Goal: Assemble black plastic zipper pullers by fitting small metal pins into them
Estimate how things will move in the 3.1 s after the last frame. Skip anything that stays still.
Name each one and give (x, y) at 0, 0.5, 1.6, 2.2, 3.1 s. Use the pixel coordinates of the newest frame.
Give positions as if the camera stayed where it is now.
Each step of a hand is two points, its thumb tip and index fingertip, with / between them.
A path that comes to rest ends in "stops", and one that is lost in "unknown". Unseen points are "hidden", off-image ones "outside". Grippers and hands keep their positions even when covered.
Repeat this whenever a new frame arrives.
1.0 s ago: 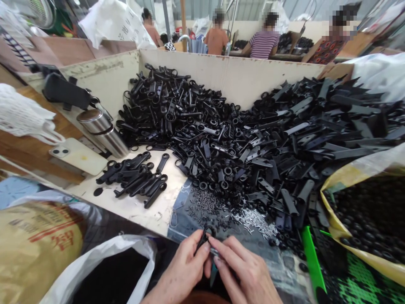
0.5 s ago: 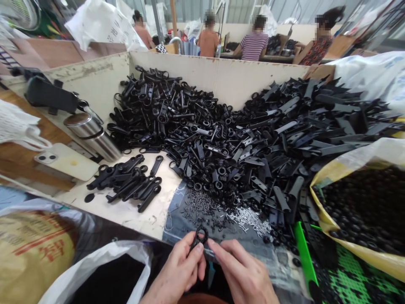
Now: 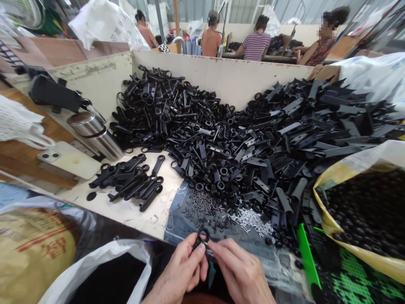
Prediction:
black ring-ended zipper puller: (200, 241) (200, 241) hidden (195, 232) (193, 229)
flat black plastic cover strip: hidden hidden hidden (248, 168) (213, 239)
right hand: (220, 253)/(206, 246) (218, 251)/(205, 245) (223, 245)/(221, 238) (251, 174)/(250, 175) (224, 245)/(216, 227)

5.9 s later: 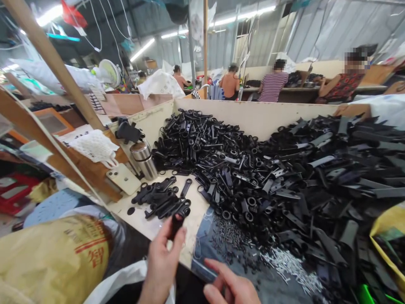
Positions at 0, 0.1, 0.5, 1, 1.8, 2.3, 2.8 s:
black ring-ended zipper puller: (176, 225) (172, 213) (174, 200) (169, 191) hidden hidden hidden
black ring-ended zipper puller: (205, 194) (205, 194) (206, 192) (206, 194) (203, 209) (200, 225) (255, 278)
left hand: (188, 226)/(182, 217) (181, 213)/(175, 203) (176, 204)/(174, 191) (170, 192)/(171, 184) (188, 209)/(183, 192) (185, 220)/(187, 201) (210, 242)/(213, 243)

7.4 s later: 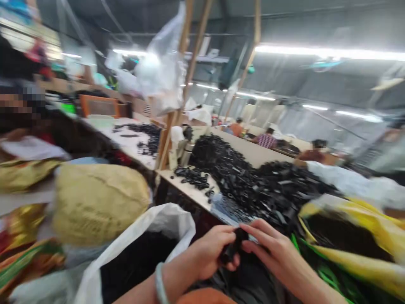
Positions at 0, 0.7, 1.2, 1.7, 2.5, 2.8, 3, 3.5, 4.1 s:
black ring-ended zipper puller: (234, 245) (238, 249) (240, 241) (243, 223) (243, 216) (243, 213) (239, 218) (242, 214) (219, 211)
left hand: (247, 239)/(250, 244) (247, 239)/(247, 246) (249, 242)/(248, 250) (249, 225)/(251, 227) (243, 218)/(242, 215) (237, 218)/(242, 202) (240, 224)/(237, 220) (250, 213)/(244, 224) (227, 212)/(224, 215)
right hand: (249, 242)/(237, 231) (246, 246)/(241, 236) (249, 241)/(241, 234) (250, 222)/(241, 222) (250, 214)/(244, 214) (249, 210)/(242, 212) (247, 208)/(240, 209) (247, 209)/(240, 209) (248, 216)/(243, 211)

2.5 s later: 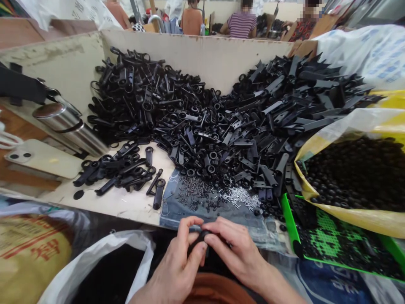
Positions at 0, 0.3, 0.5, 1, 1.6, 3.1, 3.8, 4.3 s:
black ring-ended zipper puller: (199, 239) (199, 230) (196, 234) (196, 237) (164, 232) (185, 218) (190, 219) (197, 221)
small metal pin: hidden hidden hidden hidden hidden (200, 217) (205, 221) (212, 219)
left hand: (200, 240)/(201, 224) (193, 235)/(195, 203) (200, 242)/(197, 223) (207, 240)/(207, 235) (177, 228)/(177, 228) (202, 212)/(199, 222) (207, 215)/(202, 224) (211, 213)/(205, 225)
right hand: (208, 236)/(199, 233) (206, 225)/(199, 219) (204, 219)/(195, 215) (202, 225)/(193, 222) (209, 227)/(201, 215) (203, 215)/(202, 218) (208, 218)/(203, 218) (213, 220)/(210, 218)

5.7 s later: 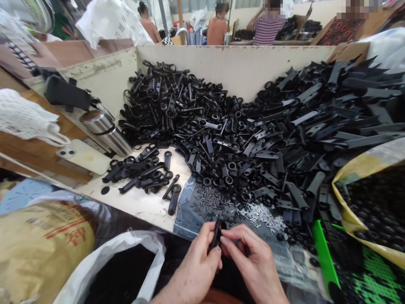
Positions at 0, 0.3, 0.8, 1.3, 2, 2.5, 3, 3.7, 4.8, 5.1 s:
black ring-ended zipper puller: (216, 236) (215, 234) (210, 231) (209, 230) (209, 232) (208, 233) (208, 230) (209, 223) (207, 216) (206, 217)
flat black plastic cover strip: hidden hidden hidden hidden hidden hidden hidden (252, 178) (228, 231) (223, 226)
left hand: (221, 248)/(224, 232) (223, 242)/(223, 233) (216, 228)/(216, 231) (215, 228)/(213, 229) (213, 230)/(214, 231) (214, 230)/(214, 231) (218, 232)/(211, 227) (217, 220)/(212, 215) (226, 216)/(211, 204) (214, 213)/(210, 207)
right hand: (223, 237)/(221, 241) (224, 241)/(216, 235) (233, 246)/(221, 224) (252, 232)/(240, 216) (232, 246)/(217, 235) (231, 245)/(216, 234) (230, 249)/(216, 228) (255, 185)/(251, 177) (233, 240)/(227, 226) (232, 244)/(225, 230)

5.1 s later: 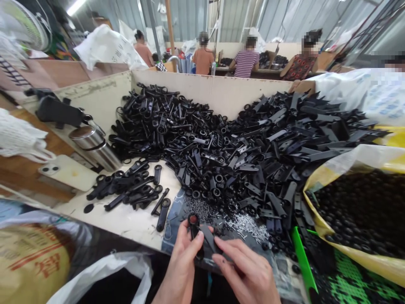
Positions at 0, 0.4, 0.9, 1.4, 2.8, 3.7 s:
flat black plastic cover strip: (209, 239) (204, 241) (203, 239) (200, 232) hidden hidden
black ring-ended zipper puller: hidden hidden hidden hidden (158, 195) (195, 195)
left hand: (201, 227)/(198, 221) (200, 228)/(203, 223) (206, 231)/(204, 230) (206, 231)/(205, 226) (143, 192)/(143, 178) (193, 199)/(192, 194)
right hand: (219, 257)/(211, 243) (213, 257)/(207, 244) (212, 254)/(205, 241) (211, 256)/(205, 243) (157, 202)/(163, 196) (200, 189)/(196, 188)

